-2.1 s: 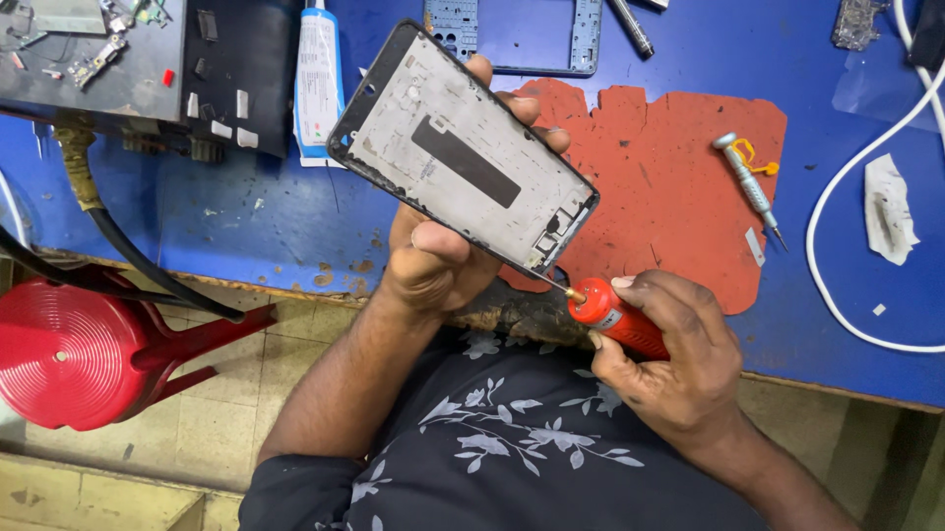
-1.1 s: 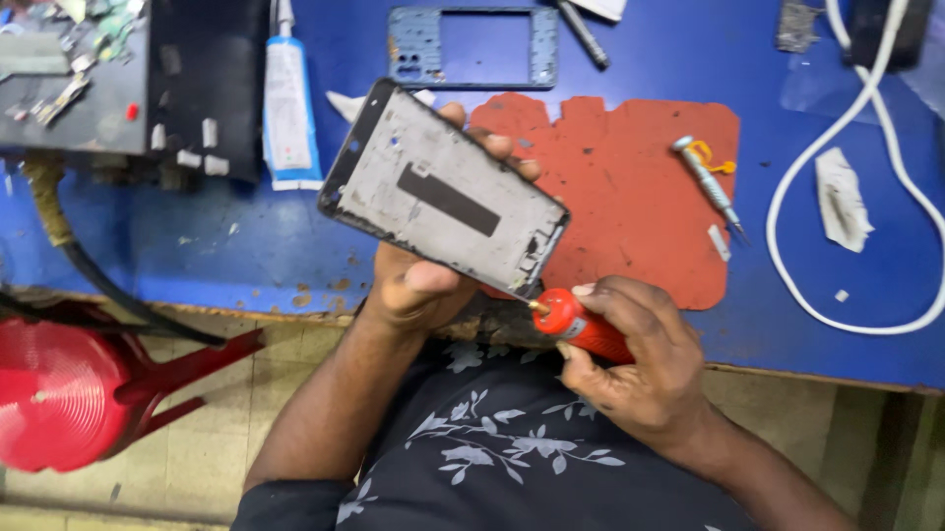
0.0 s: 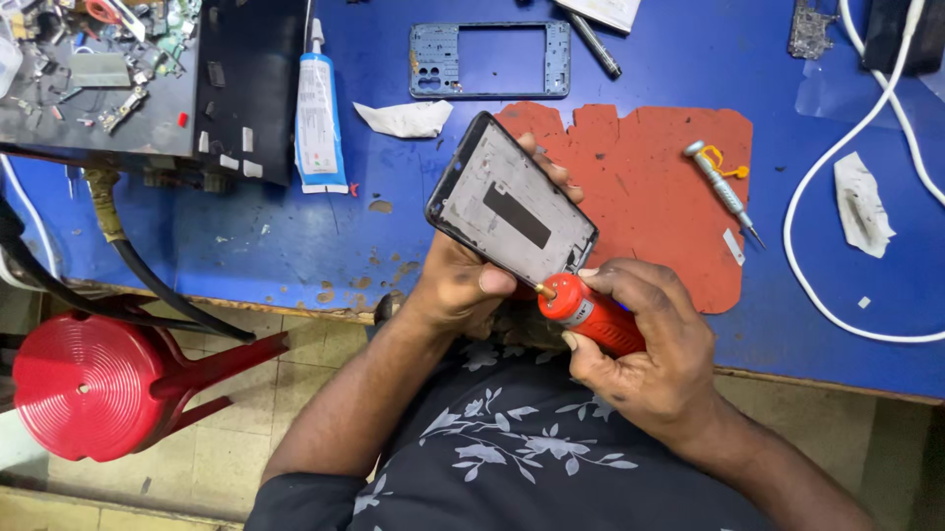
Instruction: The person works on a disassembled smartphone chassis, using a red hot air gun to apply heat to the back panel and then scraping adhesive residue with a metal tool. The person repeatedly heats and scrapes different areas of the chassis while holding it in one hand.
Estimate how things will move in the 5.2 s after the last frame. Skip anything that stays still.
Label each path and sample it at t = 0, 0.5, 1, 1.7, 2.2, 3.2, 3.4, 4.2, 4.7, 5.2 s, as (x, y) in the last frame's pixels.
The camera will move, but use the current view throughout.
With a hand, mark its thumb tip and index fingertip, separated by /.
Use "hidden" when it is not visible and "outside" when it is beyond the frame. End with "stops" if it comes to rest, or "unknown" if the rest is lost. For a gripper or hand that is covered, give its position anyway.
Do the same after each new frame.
black and silver phone chassis: (512, 209) (523, 215) (494, 200) (444, 176) (454, 180) (492, 209) (509, 221) (532, 251) (535, 254) (512, 217)
red handheld tool with thin metal rod: (594, 314) (624, 296) (604, 338) (587, 357) (585, 356) (627, 321) (654, 319) (615, 326) (613, 329) (680, 308)
left hand: (503, 286)/(527, 147) (526, 291)/(533, 148) (539, 244)/(470, 166) (508, 198)/(415, 176) (512, 199)/(432, 192) (532, 264)/(464, 169) (525, 289)/(480, 182) (528, 323)/(542, 203) (531, 323)/(547, 206) (496, 269)/(530, 160)
right hand: (576, 329)/(598, 274) (605, 314)/(638, 257) (591, 352)/(606, 299) (577, 380)/(579, 317) (578, 382)/(576, 319) (617, 345)/(639, 280) (638, 337)/(673, 280) (606, 336)/(617, 294) (608, 342)/(615, 297) (659, 322)/(698, 272)

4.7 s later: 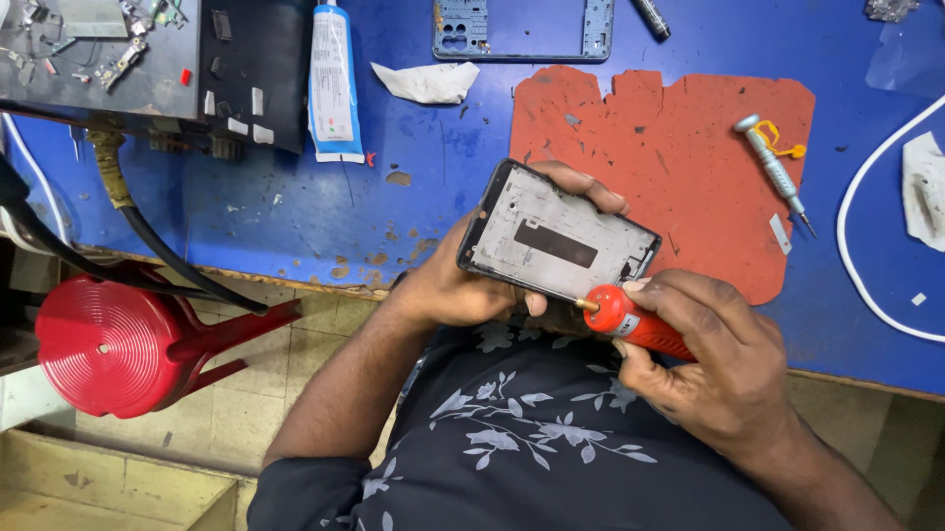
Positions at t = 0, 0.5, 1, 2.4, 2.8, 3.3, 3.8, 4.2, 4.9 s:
black and silver phone chassis: (558, 239) (534, 199) (533, 246) (548, 220) (548, 220) (541, 218) (542, 225) (541, 222) (576, 241)
red handheld tool with thin metal rod: (638, 322) (707, 302) (795, 295) (670, 341) (771, 282) (771, 283) (778, 288) (930, 220) (918, 209)
left hand: (551, 315)/(573, 187) (517, 257)/(555, 135) (527, 254)/(529, 215) (439, 255)/(435, 265) (377, 184)/(380, 174) (505, 254)/(482, 164) (506, 269)/(488, 169) (507, 271)/(490, 182) (557, 329)/(531, 249)
right hand: (631, 334)/(643, 287) (688, 315)/(736, 263) (768, 312)/(838, 253) (653, 351)/(680, 291) (736, 274)/(761, 240) (739, 274)/(765, 239) (741, 276)/(776, 238) (887, 215)/outside (739, 241)/(755, 231)

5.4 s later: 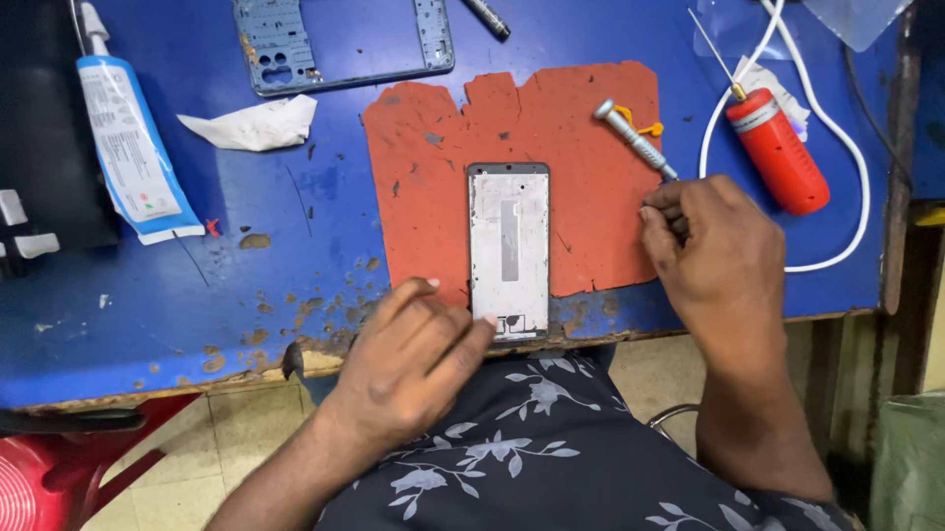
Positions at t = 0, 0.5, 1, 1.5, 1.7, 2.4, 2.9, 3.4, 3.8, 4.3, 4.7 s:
small metal scraper blade: hidden (569, 197) (478, 167) (472, 166) (474, 168) (475, 180) stops
left hand: (479, 341)/(488, 320) (508, 364)/(494, 285) (501, 344)/(484, 256) stops
right hand: (645, 211)/(658, 202) (578, 203)/(587, 195) (482, 175)/(487, 152) (483, 170)/(487, 155) (483, 169)/(490, 158) (484, 174)/(485, 162) stops

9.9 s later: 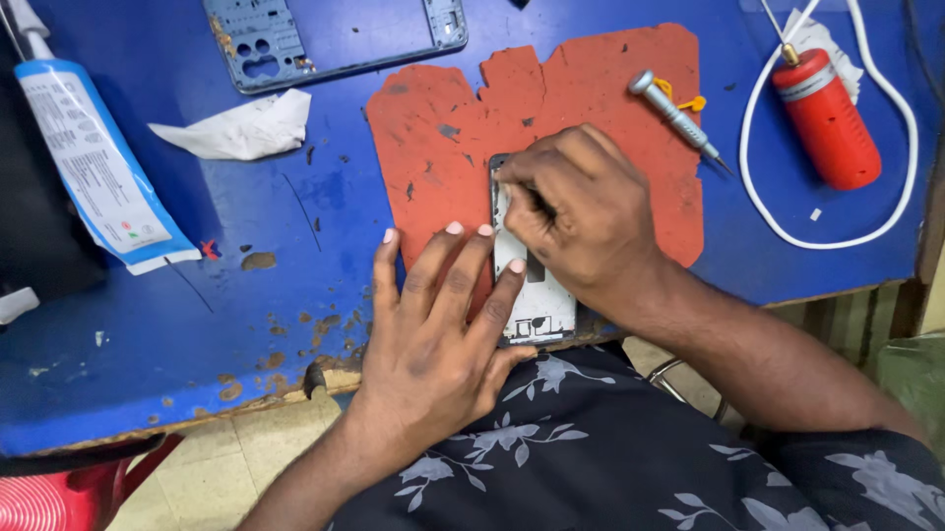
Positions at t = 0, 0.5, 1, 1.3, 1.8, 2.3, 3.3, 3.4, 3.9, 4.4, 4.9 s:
black and silver phone chassis: (530, 255) (528, 253) (529, 256) (529, 251) (529, 252) (529, 256) (530, 248) (528, 246) (524, 253) (533, 223) (539, 215)
small metal scraper blade: (502, 193) (501, 194) (501, 202) (500, 190) (500, 193) (500, 211) (499, 262) (499, 269) (499, 308) (517, 231) (508, 229)
left hand: (527, 354)/(513, 269) (528, 352)/(512, 268) (528, 352)/(513, 268) (530, 352)/(512, 268) (529, 352)/(512, 266) (527, 352)/(512, 268) (525, 347)/(488, 268) (527, 349)/(487, 267) (525, 362)/(472, 252) (524, 333)/(468, 235) (518, 326)/(483, 240)
right hand: (511, 193)/(513, 175) (513, 191)/(514, 177) (511, 196)/(512, 185) (514, 190)/(515, 175) (513, 191)/(512, 176) (510, 206)/(512, 192) (505, 256)/(508, 240) (507, 269)/(508, 248) (511, 296)/(508, 285) (529, 230)/(526, 216) (517, 226)/(522, 216)

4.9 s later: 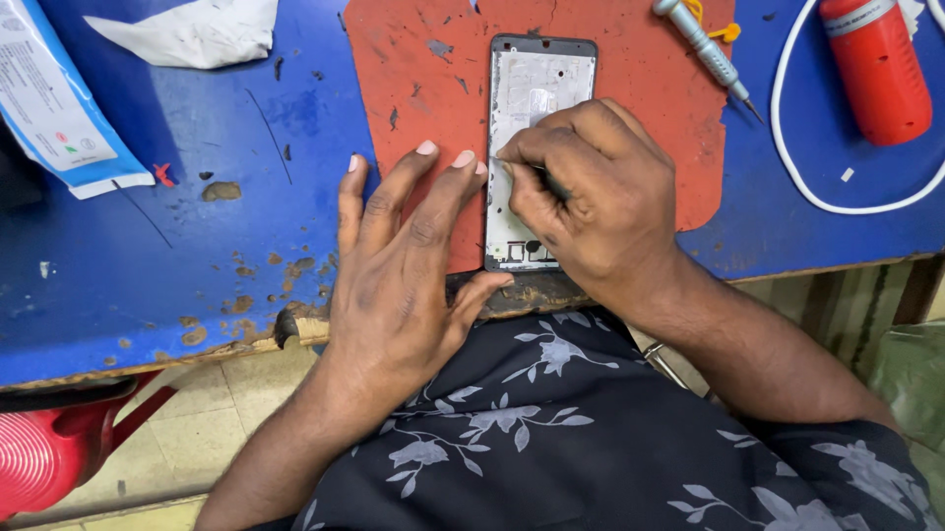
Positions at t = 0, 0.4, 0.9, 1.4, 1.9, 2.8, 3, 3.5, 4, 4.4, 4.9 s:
black and silver phone chassis: (537, 152) (535, 152) (526, 155) (525, 157) (523, 157) (518, 160) (523, 162) (519, 181) (548, 223) (555, 218) (549, 191)
small metal scraper blade: (502, 170) (500, 172) (490, 226) (485, 255) (481, 266) (556, 219) (573, 208) (645, 205) (725, 202) (583, 174) (469, 163)
left hand: (507, 280)/(472, 174) (509, 280)/(466, 170) (498, 281)/(455, 167) (486, 280)/(462, 173) (486, 285)/(452, 169) (487, 289)/(445, 168) (495, 296)/(453, 174) (546, 271)/(507, 160) (472, 278)/(542, 139) (459, 255)/(441, 165) (473, 256)/(458, 215)
right hand: (512, 166)/(518, 154) (508, 170)/(513, 155) (503, 223)/(504, 204) (502, 247)/(496, 237) (499, 258)/(494, 251) (518, 279)/(502, 261) (581, 206)/(594, 199) (645, 236)/(623, 187) (731, 212)/(749, 193) (608, 177)/(603, 165) (490, 164)/(483, 146)

